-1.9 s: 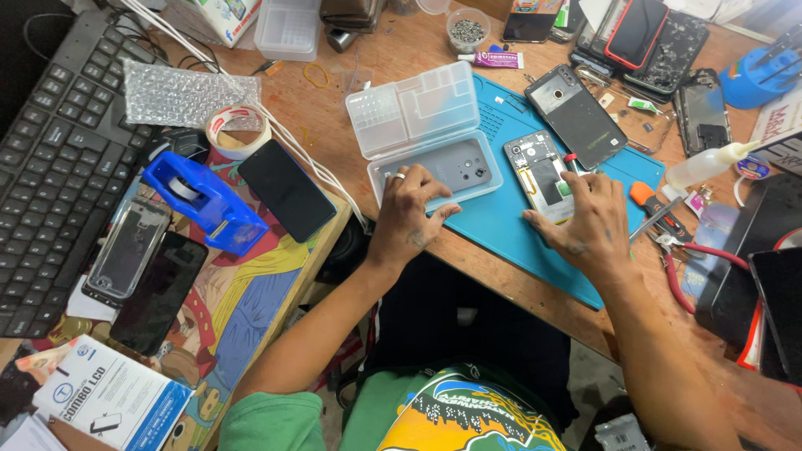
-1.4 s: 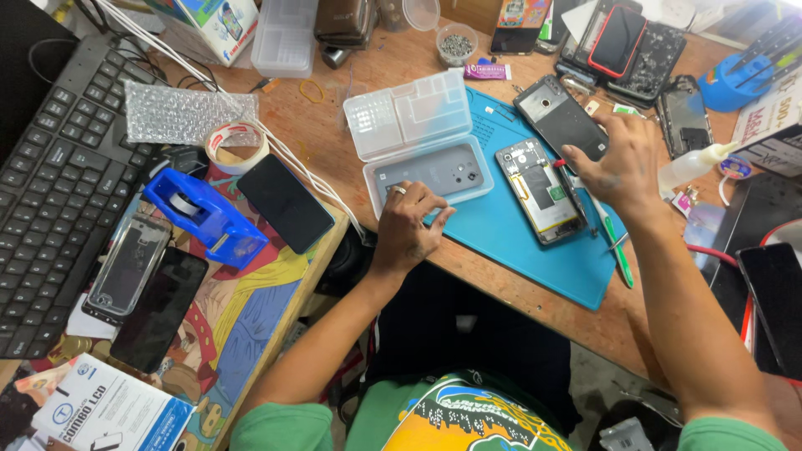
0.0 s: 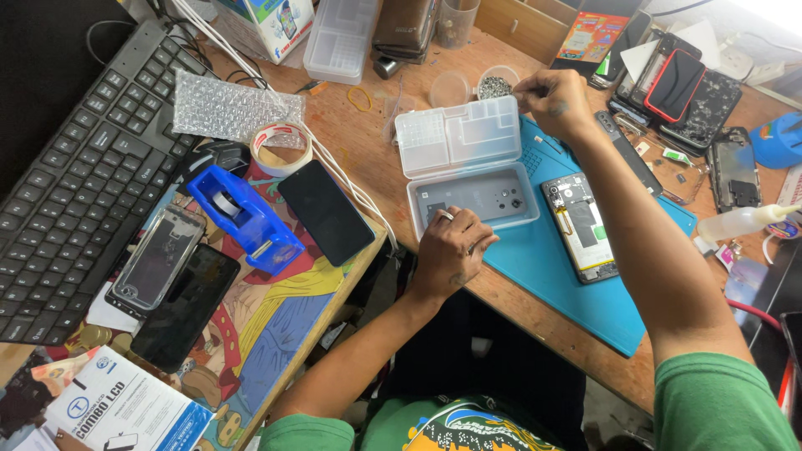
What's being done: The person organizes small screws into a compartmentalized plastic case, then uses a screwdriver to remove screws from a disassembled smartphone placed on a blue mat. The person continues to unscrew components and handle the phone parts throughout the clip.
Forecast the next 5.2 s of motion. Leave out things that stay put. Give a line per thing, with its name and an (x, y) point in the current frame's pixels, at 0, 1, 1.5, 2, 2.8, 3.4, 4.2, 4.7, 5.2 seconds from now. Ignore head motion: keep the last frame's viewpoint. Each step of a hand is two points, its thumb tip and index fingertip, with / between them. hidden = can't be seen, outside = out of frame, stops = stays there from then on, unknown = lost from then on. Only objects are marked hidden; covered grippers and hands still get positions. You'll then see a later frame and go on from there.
clear plastic compartment case: (465, 169) (455, 170) (483, 220) (515, 254) stops
gray phone back cover: (471, 202) (451, 206) (482, 254) (505, 269) hidden hidden hidden hidden hidden
left hand: (497, 238)/(489, 237) (454, 233)/(447, 232) (507, 293)/(499, 296) (527, 318)/(523, 317) (478, 306)/(478, 304) (479, 125)/(487, 110) (480, 124)/(486, 125) (478, 121)/(484, 115) (487, 73)/(489, 68)
right hand: (521, 94)/(518, 92) (504, 102)/(509, 95) (522, 164)/(522, 155) (591, 226)/(588, 208) (522, 153)/(524, 135) (496, 141)/(494, 125) (499, 145)/(486, 133) (495, 136)/(495, 130) (501, 70)/(500, 61)

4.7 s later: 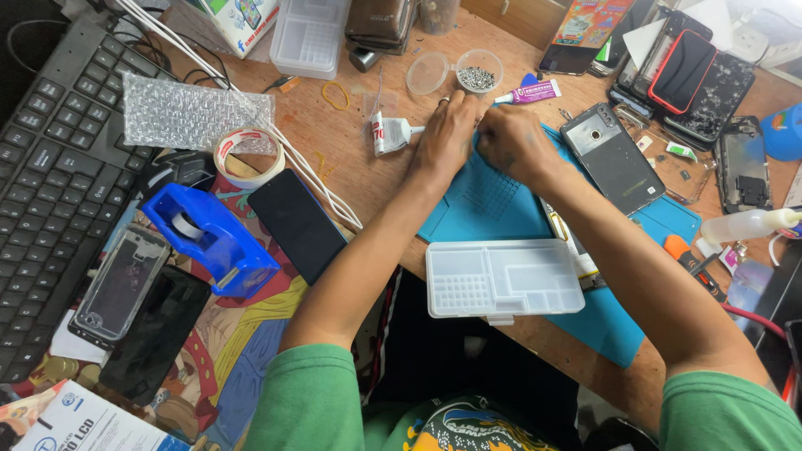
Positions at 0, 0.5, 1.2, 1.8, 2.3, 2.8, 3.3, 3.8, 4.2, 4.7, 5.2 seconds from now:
left hand: (466, 120)/(472, 113) (474, 69)/(477, 63) (474, 120)/(478, 113) (468, 138)/(481, 111) (470, 123)/(481, 118) (472, 128)/(475, 120) (462, 139)/(486, 98) (459, 144)/(466, 133) (459, 141)/(464, 138) (456, 133)/(465, 123) (466, 67)/(472, 63)
right hand: (484, 136)/(484, 130) (490, 65)/(488, 55) (500, 118)/(496, 110) (488, 142)/(483, 125) (497, 154)/(480, 142) (499, 138)/(485, 129) (500, 159)/(476, 141) (503, 162)/(477, 145) (478, 162)/(472, 153) (476, 163)/(473, 158) (482, 168)/(465, 156)

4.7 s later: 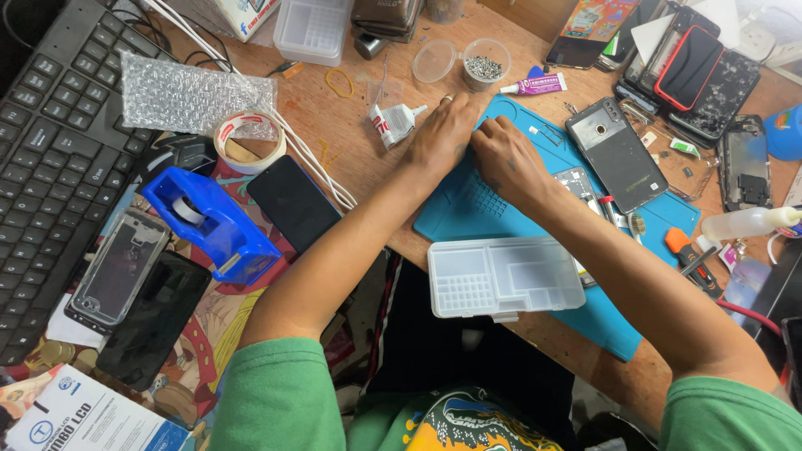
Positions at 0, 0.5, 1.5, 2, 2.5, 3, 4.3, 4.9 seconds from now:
left hand: (461, 125)/(471, 114) (475, 57)/(481, 54) (464, 124)/(471, 123) (463, 124)/(469, 124) (462, 123)/(470, 124) (458, 123)/(468, 124) (477, 128)/(480, 120) (475, 128)/(477, 123)
right hand: (481, 156)/(478, 150) (487, 160)/(470, 148) (484, 153)/(478, 135) (493, 168)/(482, 154) (488, 141)/(489, 135) (501, 49)/(501, 45) (504, 177)/(479, 154) (491, 158)/(480, 148)

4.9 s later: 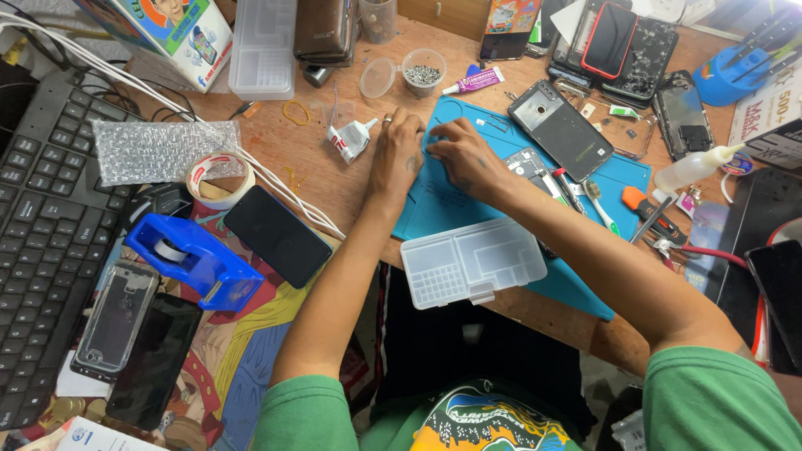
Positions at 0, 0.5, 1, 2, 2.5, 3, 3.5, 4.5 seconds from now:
left hand: (423, 134)/(423, 129) (416, 139)/(420, 135) (416, 131)/(411, 122) (409, 130)/(416, 117) (414, 125)/(413, 125) (417, 66)/(421, 61) (413, 132)/(421, 125) (419, 77)/(411, 79)
right hand: (442, 158)/(429, 151) (465, 167)/(448, 160) (466, 156)/(455, 146) (456, 145)/(450, 135) (450, 144)/(445, 142) (448, 153)/(453, 146) (447, 79)/(456, 75) (448, 152)/(449, 150)

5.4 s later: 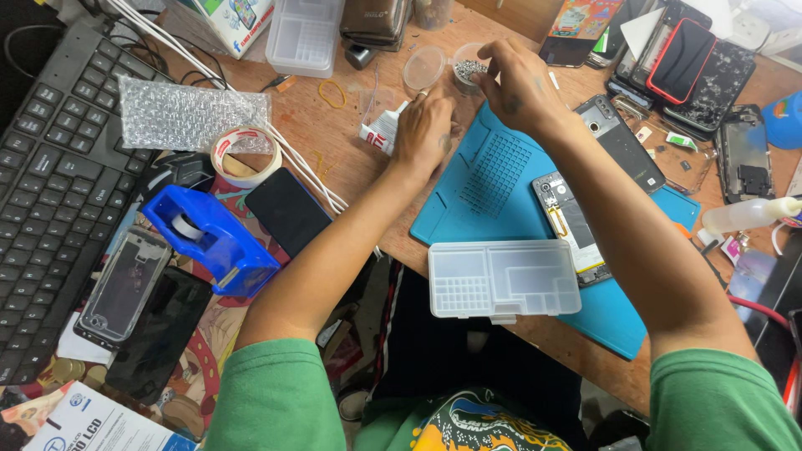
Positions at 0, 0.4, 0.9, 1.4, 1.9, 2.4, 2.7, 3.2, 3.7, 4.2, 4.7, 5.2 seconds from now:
left hand: (449, 117)/(447, 117) (481, 86)/(464, 84) (462, 102)/(460, 104) (471, 158)/(470, 146) (459, 136)/(463, 135) (469, 138)/(464, 136) (468, 128)/(454, 131) (465, 142)/(464, 136) (454, 128)/(462, 124) (452, 128)/(455, 123) (450, 124)/(452, 116) (436, 94)/(432, 42)
right hand: (479, 75)/(487, 60) (476, 156)/(472, 147) (481, 131)/(486, 127) (480, 67)/(492, 69) (507, 112)/(497, 108) (494, 157)/(485, 147) (472, 158)/(471, 149) (497, 96)/(511, 98) (504, 68)/(499, 66) (478, 141)/(478, 139) (468, 143)/(480, 137) (501, 62)/(484, 57)

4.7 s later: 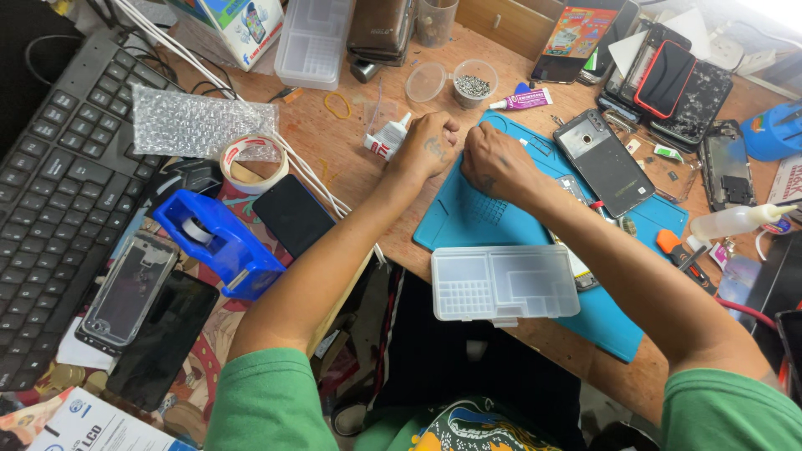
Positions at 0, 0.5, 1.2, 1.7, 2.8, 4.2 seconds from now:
round clear plastic lid: (426, 83) (434, 77) (482, 74) (488, 81) (481, 84) (447, 55)
left hand: (450, 135)/(452, 127) (436, 106)/(433, 57) (477, 56)/(471, 43) (490, 74)/(480, 67) (488, 82)/(472, 57) (447, 40)/(445, 80)
right hand: (467, 154)/(478, 148) (499, 76)/(483, 72) (504, 84)/(499, 38) (540, 109)/(526, 94) (498, 154)/(497, 150) (485, 82)/(485, 84)

